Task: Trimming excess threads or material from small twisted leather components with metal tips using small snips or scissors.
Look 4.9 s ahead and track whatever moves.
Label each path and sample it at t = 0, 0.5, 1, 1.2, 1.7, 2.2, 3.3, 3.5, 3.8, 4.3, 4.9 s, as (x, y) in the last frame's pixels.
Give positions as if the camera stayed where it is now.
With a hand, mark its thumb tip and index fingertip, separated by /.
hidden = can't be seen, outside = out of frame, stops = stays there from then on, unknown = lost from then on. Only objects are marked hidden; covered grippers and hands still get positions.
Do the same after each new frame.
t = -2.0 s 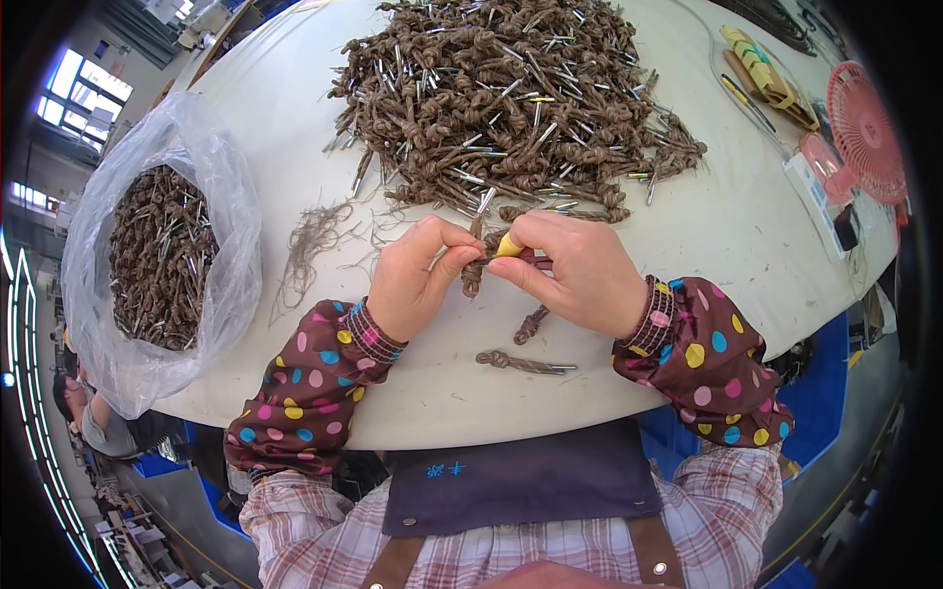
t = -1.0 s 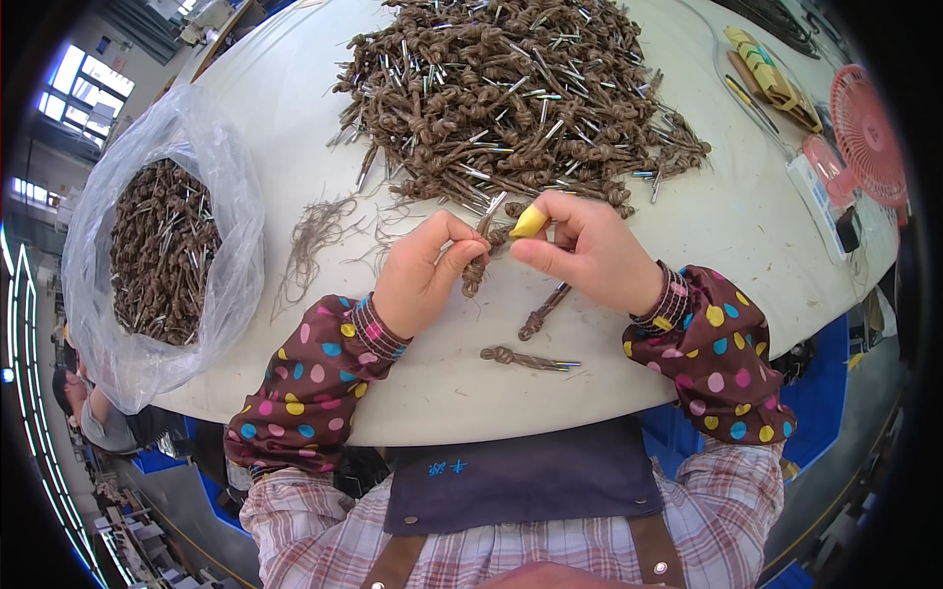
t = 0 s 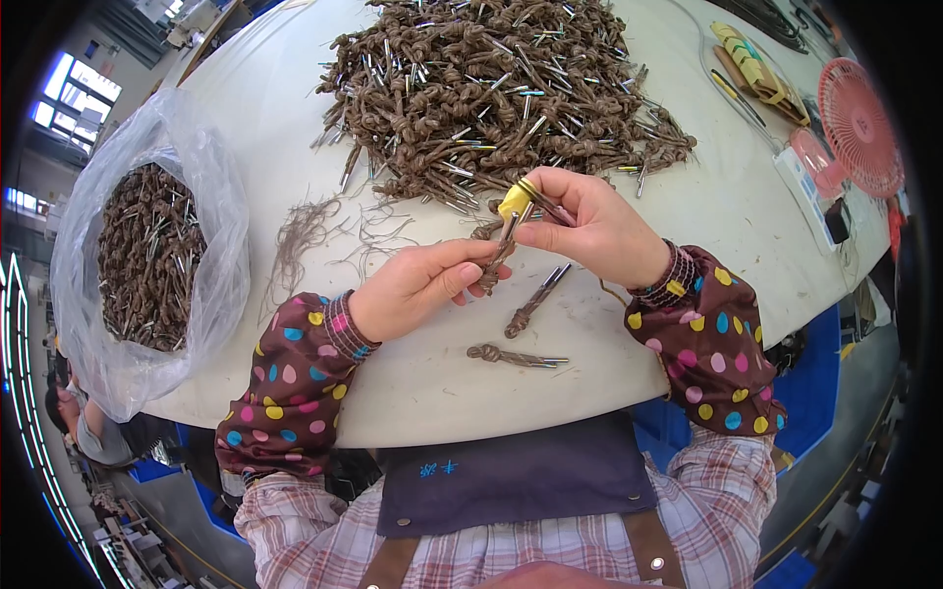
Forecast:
small metal thread snips: (547, 203) (548, 192) (538, 187) (526, 237) (509, 255) (509, 256) (543, 201) (532, 221) (556, 195) (540, 212) (506, 230)
knotted brown cord with metal tips: (501, 253) (500, 245) (480, 238) (472, 226) (481, 234) (484, 243) (478, 249) (478, 251) (494, 222) (477, 234) (474, 245)
left hand: (474, 275)/(495, 240) (463, 264)/(468, 255) (465, 248)/(470, 250) (457, 241)/(459, 240) (465, 250)/(462, 245) (465, 250)/(463, 246) (462, 240)/(463, 244) (459, 234)/(467, 235) (438, 227)/(444, 230) (469, 255)/(472, 218) (474, 263)/(480, 233)
right hand: (516, 234)/(505, 211) (518, 224)/(507, 204) (519, 204)/(528, 154) (507, 241)/(528, 220) (496, 263)/(522, 248) (493, 269)/(517, 251) (505, 236)/(525, 198) (510, 235)/(519, 212) (526, 208)/(540, 193) (510, 231)/(526, 201) (504, 250)/(527, 219)

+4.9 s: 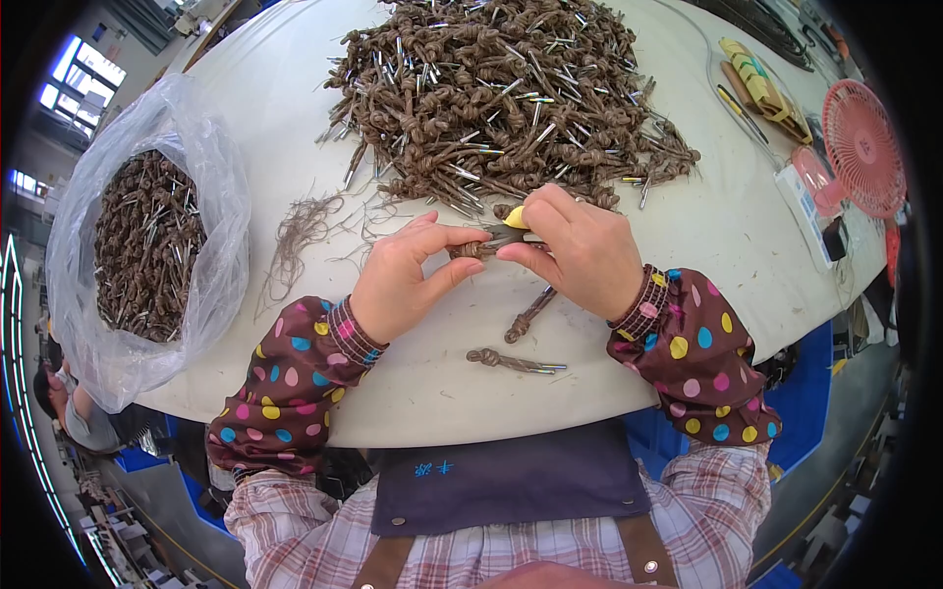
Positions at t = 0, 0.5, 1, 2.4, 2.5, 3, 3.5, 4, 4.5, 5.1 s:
small metal thread snips: (510, 236) (507, 243) (503, 248) (577, 196) (546, 225) (554, 262) (546, 230) (525, 215) (532, 221) (544, 219)
knotted brown cord with metal tips: (477, 249) (474, 251) (474, 253) (500, 228) (487, 228) (512, 291) (498, 310) stops
knotted brown cord with metal tips: (504, 235) (504, 235) (504, 235) (504, 235) (504, 235) (504, 235) (490, 236) (485, 231) (479, 232) (491, 219)
left hand: (476, 266)/(482, 237) (474, 267)/(482, 237) (477, 270)/(483, 240) (454, 226)/(473, 229) (449, 222)/(473, 236) (417, 251)/(413, 237) (469, 248)/(468, 225) (467, 246)/(462, 220) (473, 244)/(463, 218) (453, 221)/(461, 210)
right hand: (506, 255)/(531, 226) (507, 262)/(529, 241) (508, 263)/(531, 247) (550, 193)/(554, 163) (523, 219)/(529, 185) (539, 273)/(549, 257) (521, 243)/(523, 197) (510, 222)/(516, 197) (508, 232)/(505, 192) (509, 234)/(510, 202)

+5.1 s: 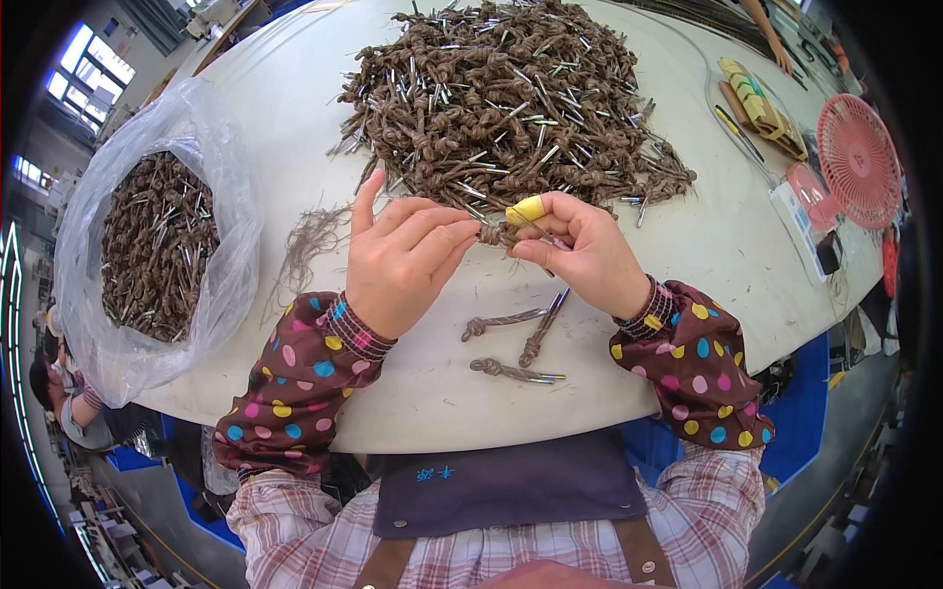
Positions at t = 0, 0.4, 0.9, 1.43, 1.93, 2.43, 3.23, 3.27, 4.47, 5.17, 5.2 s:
small metal thread snips: (548, 236) (532, 239) (499, 241) (523, 244) (542, 238) (538, 244) (505, 245) (505, 243) (554, 251) (549, 241) (549, 241)
knotted brown cord with metal tips: (501, 234) (494, 242) (488, 244) (483, 232) (498, 235) (496, 245) (492, 260) (492, 258) (504, 241) (518, 292) (519, 293)
left hand: (462, 236)/(470, 225) (464, 239)/(458, 229) (471, 244)/(470, 233) (456, 218)/(460, 219) (468, 245)/(481, 221) (464, 245)/(475, 232) (464, 247)/(463, 241) (462, 246)/(464, 240) (446, 229)/(443, 201) (495, 309)/(514, 288) (496, 308)/(515, 291)
right hand: (514, 249)/(515, 219) (513, 245)/(522, 204) (508, 253)/(534, 242) (504, 260)/(520, 231) (511, 247)/(516, 246) (511, 253)/(513, 256) (498, 258)/(528, 240) (498, 256)/(527, 237) (539, 254)/(548, 237) (518, 250)/(525, 238) (519, 249)/(526, 236)

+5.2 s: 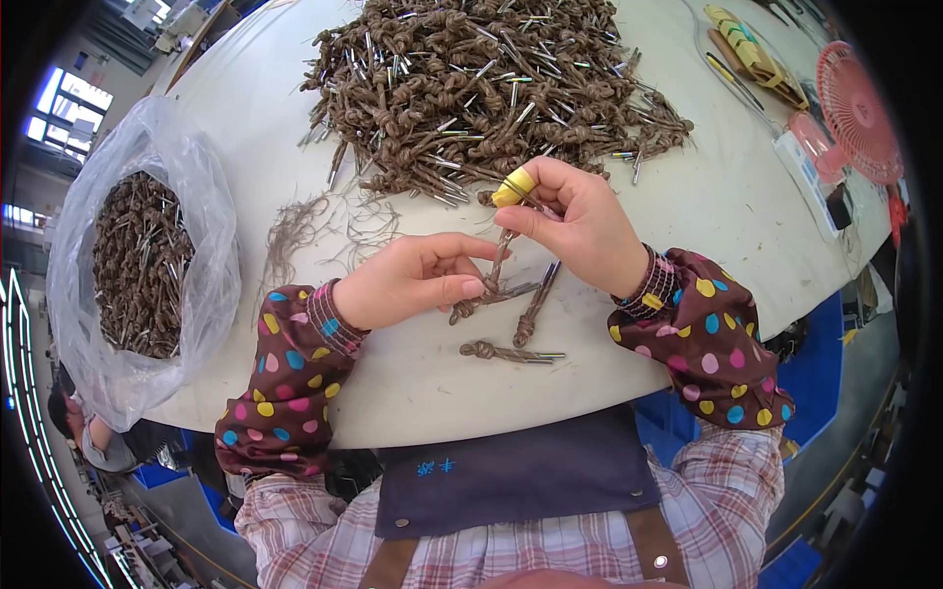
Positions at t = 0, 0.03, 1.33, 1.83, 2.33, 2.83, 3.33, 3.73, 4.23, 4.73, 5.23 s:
small metal thread snips: (532, 202) (532, 202) (522, 201) (529, 205) (530, 210) (535, 208) (505, 238) (504, 239) (548, 169) (548, 176) (539, 181)
knotted brown cord with metal tips: (498, 262) (499, 263) (494, 258) (495, 262) (492, 258) (466, 214) (470, 224) (471, 227) (492, 216) (501, 229) (486, 243)
left hand: (480, 281)/(501, 256) (481, 280)/(502, 259) (459, 257)/(492, 222) (467, 262)/(479, 251) (471, 250)/(477, 249) (461, 231)/(461, 226) (465, 240)/(467, 230) (467, 244)/(467, 231) (446, 218)/(447, 207) (468, 257)/(487, 214) (465, 250)/(473, 241)
right hand: (498, 214)/(506, 201) (499, 214)/(506, 199) (501, 218)/(500, 190) (501, 220)/(498, 185) (504, 217)/(492, 163) (511, 223)/(532, 175) (495, 250)/(523, 232) (494, 254)/(519, 227) (508, 198)/(511, 187) (514, 209)/(508, 195) (509, 215)/(499, 197)

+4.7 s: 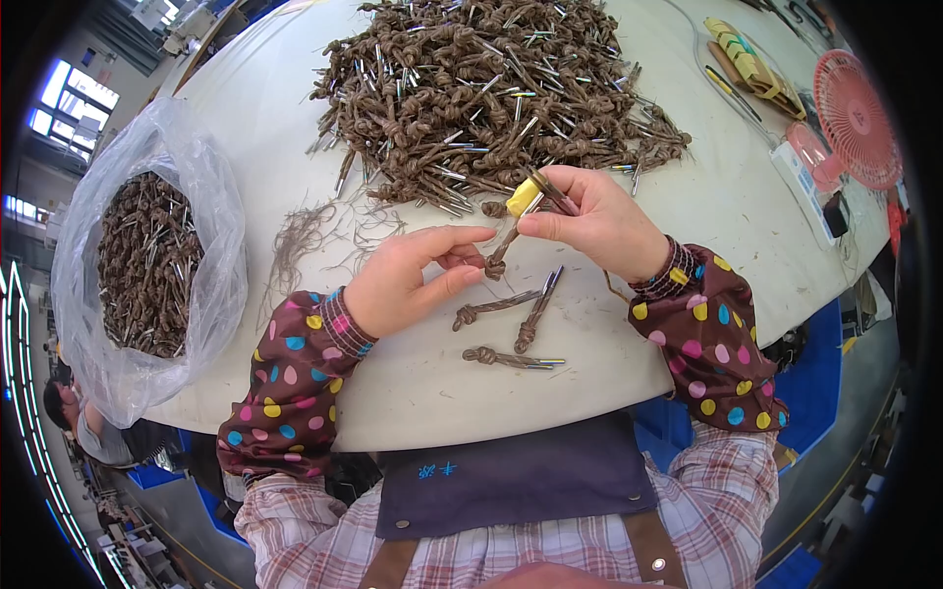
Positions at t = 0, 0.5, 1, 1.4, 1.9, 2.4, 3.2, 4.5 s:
small metal thread snips: (551, 193) (543, 198) (521, 240) (507, 249) (531, 230) (533, 202) (540, 202) (499, 250)
knotted brown cord with metal tips: (505, 244) (491, 257) (475, 227) (477, 231) (478, 238) (482, 249) (487, 232) (472, 242)
left hand: (473, 271)/(492, 229) (471, 264)/(478, 256) (460, 239)/(463, 238) (463, 244)/(465, 239) (464, 241)/(464, 240) (466, 241)/(467, 244) (457, 234)/(462, 237) (460, 237)/(459, 234)
right hand: (518, 225)/(513, 211) (514, 231)/(504, 214) (505, 244)/(530, 224) (492, 263)/(519, 243) (503, 247)/(528, 217) (506, 220)/(505, 204) (506, 229)/(508, 191) (487, 264)/(518, 242)

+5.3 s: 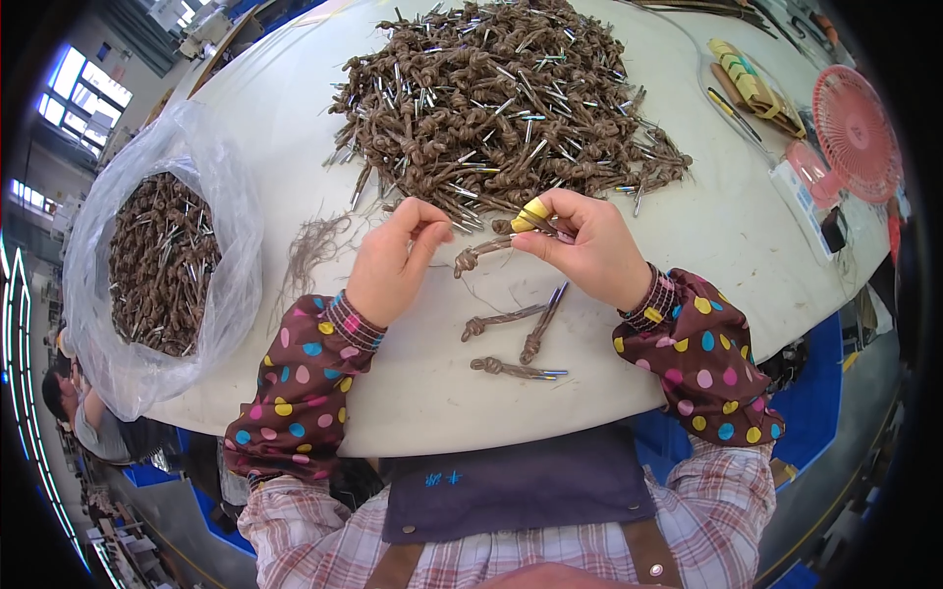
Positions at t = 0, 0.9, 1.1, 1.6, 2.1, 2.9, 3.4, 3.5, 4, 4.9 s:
small metal thread snips: (547, 225) (569, 211) (570, 220) (551, 250) (560, 228) (564, 230) (554, 232) (540, 229) (513, 232) (540, 225)
knotted brown cord with metal tips: (483, 250) (519, 230) (516, 235) (502, 276) (485, 319) stops
left hand: (437, 230)/(444, 226) (472, 273)/(492, 249) (441, 302)/(469, 277) (463, 244)/(469, 225) (482, 257)/(491, 229) (470, 234)/(477, 210) (463, 217)/(460, 215) (459, 216)/(457, 214) (480, 237)/(478, 227) (464, 216)/(468, 190)
right hand: (515, 245)/(524, 224) (540, 222)/(546, 226) (542, 224)/(551, 227) (526, 258)/(532, 256) (535, 241)/(544, 215) (560, 237)/(542, 203) (530, 238)/(530, 207) (527, 237)/(534, 195) (518, 247)/(545, 230) (522, 242)/(526, 228)

